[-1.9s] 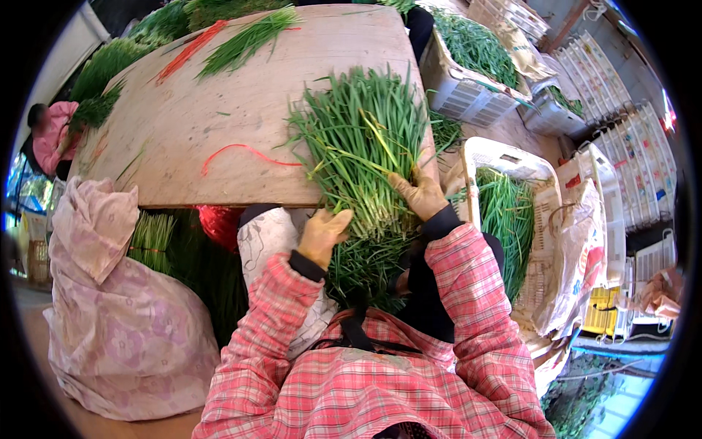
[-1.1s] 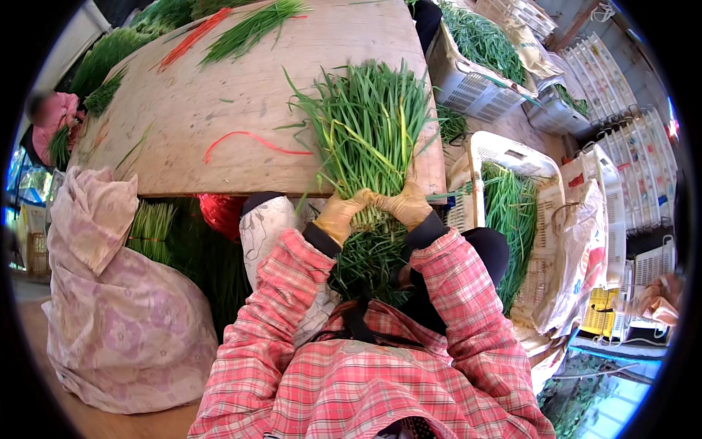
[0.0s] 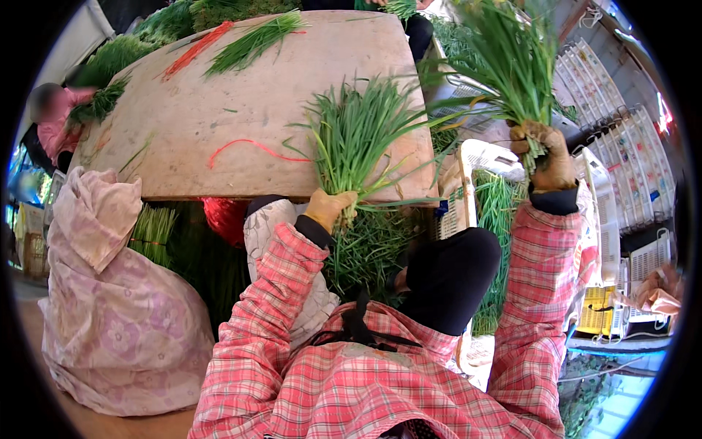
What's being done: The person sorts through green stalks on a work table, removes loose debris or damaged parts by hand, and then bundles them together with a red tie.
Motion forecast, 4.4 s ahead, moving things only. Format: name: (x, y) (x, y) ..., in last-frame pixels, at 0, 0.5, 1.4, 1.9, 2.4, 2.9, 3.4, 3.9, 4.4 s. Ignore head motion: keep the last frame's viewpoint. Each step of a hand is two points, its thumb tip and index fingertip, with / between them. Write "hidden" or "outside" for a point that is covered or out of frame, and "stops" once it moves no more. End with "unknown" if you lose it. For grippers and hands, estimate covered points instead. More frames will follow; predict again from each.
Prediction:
bunch of green chives: (518, 77) (470, 150) (430, 195) (389, 247) (406, 269) (464, 162) (466, 123) (415, 98) (342, 100)
left hand: (354, 196)/(353, 193) (242, 167)/(228, 143) (367, 244)/(359, 193) (363, 240)/(383, 236) (366, 204)/(393, 204) (482, 151)/(488, 132) (500, 143)/(501, 118) (458, 19)/(455, 37) outside
right hand: (546, 133)/(521, 131) (498, 212)/(492, 201) (424, 287)/(440, 245) (387, 335)/(405, 294) (400, 367)/(401, 324) (440, 233)/(475, 146) (449, 123)/(457, 91) (421, 158)/(448, 116) (425, 223)/(428, 216)

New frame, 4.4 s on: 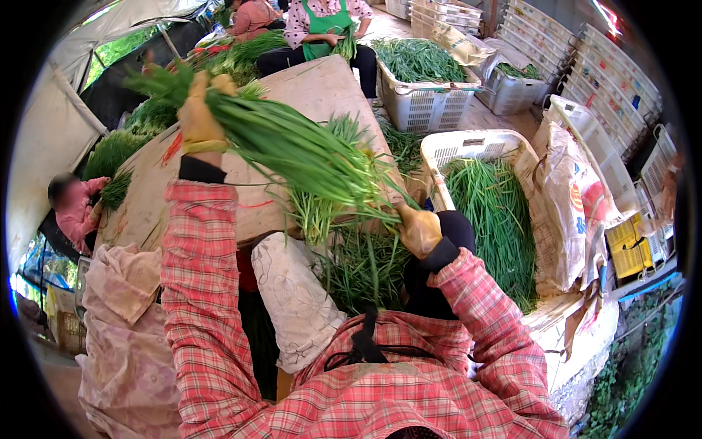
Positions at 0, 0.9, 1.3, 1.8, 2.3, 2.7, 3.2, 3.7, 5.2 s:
bunch of green chives: (285, 140) (252, 228) (250, 241) (245, 247) (265, 259) (263, 255) (267, 248) (264, 263) (257, 313)
white plastic crate of chives: (490, 217) (490, 217) (490, 217) (490, 217) (497, 228) (495, 230) (493, 228) (488, 226) (451, 190)
left hand: (199, 73)/(215, 79) (160, 158)/(168, 176) (164, 174)/(163, 191) (165, 173)/(169, 188) (192, 177)/(194, 198) (195, 176)/(196, 197) (194, 163)/(195, 189) (189, 183)/(186, 213) (187, 249)/(188, 267)
right hand: (397, 219)/(398, 212) (360, 253)/(360, 225) (341, 273)/(345, 265) (408, 275)/(420, 255) (475, 345)/(482, 346) (495, 351)/(496, 349) (489, 344)/(492, 335) (492, 346)/(494, 338) (377, 273)/(377, 275)

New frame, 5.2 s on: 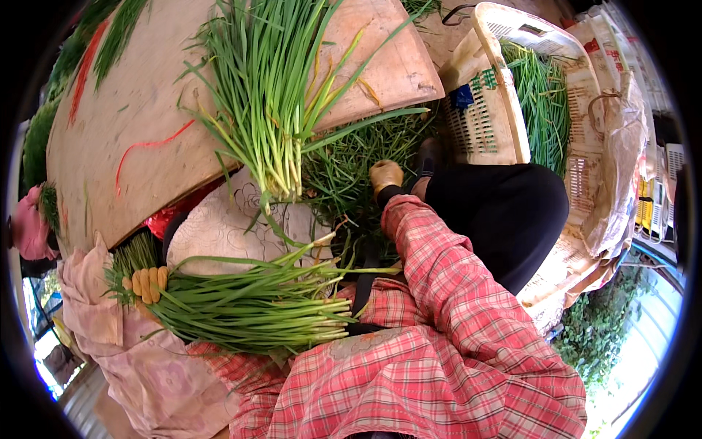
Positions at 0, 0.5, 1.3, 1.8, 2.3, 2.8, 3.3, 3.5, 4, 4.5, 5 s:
bunch of green chives: (241, 305) (241, 300) (247, 299) (242, 323) (241, 320) (229, 327) (223, 325) (229, 324) (258, 300) (253, 299) (242, 315)
single green chive stalk: hidden hidden (375, 149) (390, 207) (431, 204) (101, 21) (140, 140) stops
left hand: (123, 275)/(138, 298) (124, 272)/(140, 294) (128, 277)/(144, 296) (114, 313)/(139, 330) (125, 311)/(145, 326) (138, 308)/(160, 319) (140, 307)/(160, 319) (133, 314)/(155, 327) (132, 275)/(149, 297) (133, 266)/(147, 288) (127, 275)/(139, 298)
right hand: (375, 169)/(374, 170) (356, 180)/(362, 170) (369, 150)/(370, 151) (407, 241)/(403, 206) (459, 270)/(478, 218) (122, 103)/(105, 57) (168, 157)/(166, 143) (253, 275)/(239, 243) (359, 269)/(369, 262) (344, 185)/(348, 186) (378, 167)/(387, 156)

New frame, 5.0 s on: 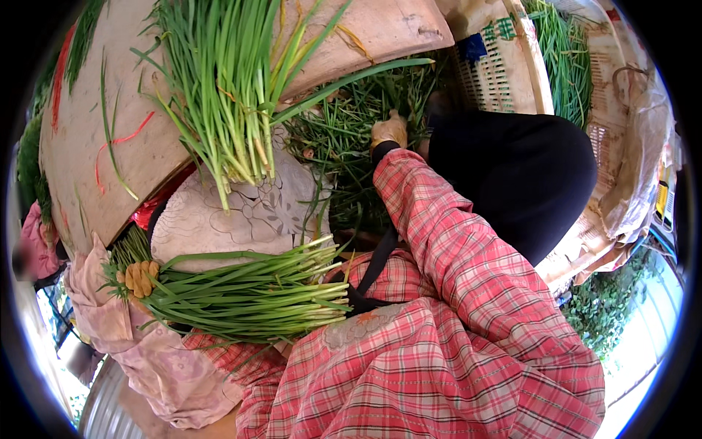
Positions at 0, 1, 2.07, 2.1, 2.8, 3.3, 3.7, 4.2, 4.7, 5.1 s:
bunch of green chives: (236, 296) (200, 275) (226, 245) (227, 243) (222, 255) (216, 260) (222, 261) (232, 259) (235, 273) (228, 292)
left hand: (119, 274)/(134, 294) (96, 316)/(106, 316) (141, 301)/(153, 302) (142, 300)/(153, 300) (147, 308)/(155, 306) (145, 311)/(155, 310) (151, 315)/(159, 311) (152, 299)/(161, 301) (143, 305)/(160, 308) (139, 316)/(155, 326)
right hand: (377, 124)/(387, 112) (310, 277)/(292, 260) (391, 211)/(392, 192) (371, 220)/(371, 199) (307, 260)/(320, 245) (297, 260)/(310, 241) (416, 210)/(410, 198) (319, 200)/(311, 198) (336, 210)/(324, 199) (332, 232)/(334, 216)

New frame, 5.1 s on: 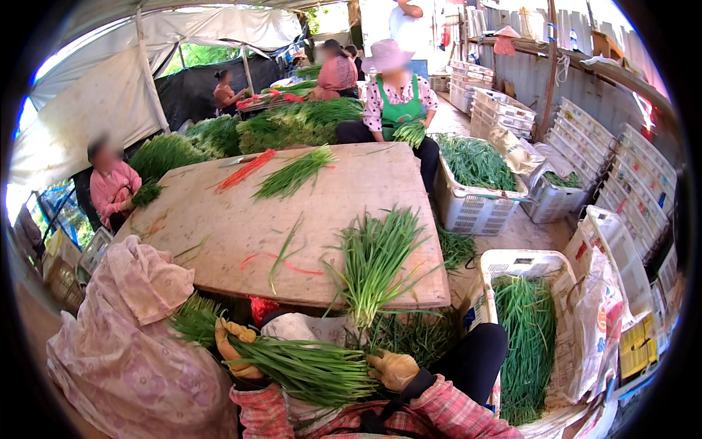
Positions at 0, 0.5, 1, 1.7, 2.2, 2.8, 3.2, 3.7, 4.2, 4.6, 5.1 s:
left hand: (216, 320)/(226, 333) (226, 320)/(234, 328) (208, 336)/(215, 334) (203, 329)/(213, 340) (205, 327)/(212, 342) (204, 325)/(212, 342) (208, 328)/(216, 346) stops
right hand: (372, 371)/(375, 367) (390, 370)/(385, 366) (379, 371)/(381, 347) (386, 352)/(383, 350) (367, 365)/(368, 357) (348, 379)/(352, 360) (385, 390)/(387, 388) (366, 355)/(363, 358) (406, 364)/(403, 359) (357, 359)/(356, 355) (336, 371)/(339, 362)

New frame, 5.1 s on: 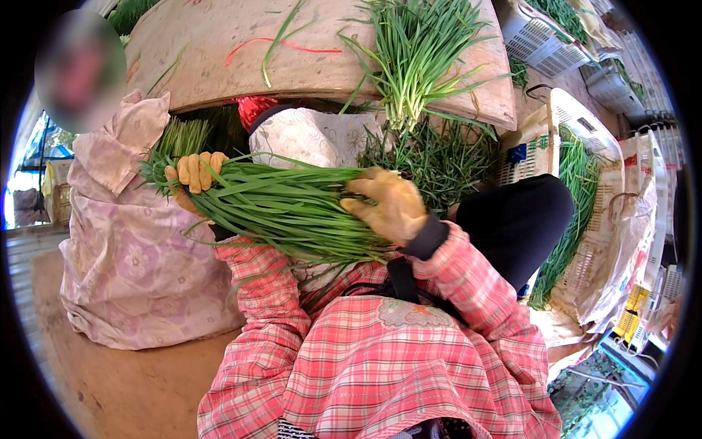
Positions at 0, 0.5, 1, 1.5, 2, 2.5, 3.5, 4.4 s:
bunch of green chives: (285, 209) (288, 209) (288, 208) (289, 206) (285, 217) (268, 234) (269, 203) (287, 198)
left hand: (170, 167)/(185, 192) (170, 168)/(186, 190) (175, 171)/(188, 194) (175, 172)/(189, 194) (168, 175)/(182, 203) (130, 215)/(158, 244) (168, 157)/(172, 171) (181, 172)/(186, 180)
right hand: (355, 201)/(360, 186) (392, 197)/(372, 187) (479, 182)/(474, 178) (379, 196)/(379, 200) (440, 211)/(448, 191) (424, 239)/(427, 237) unknown

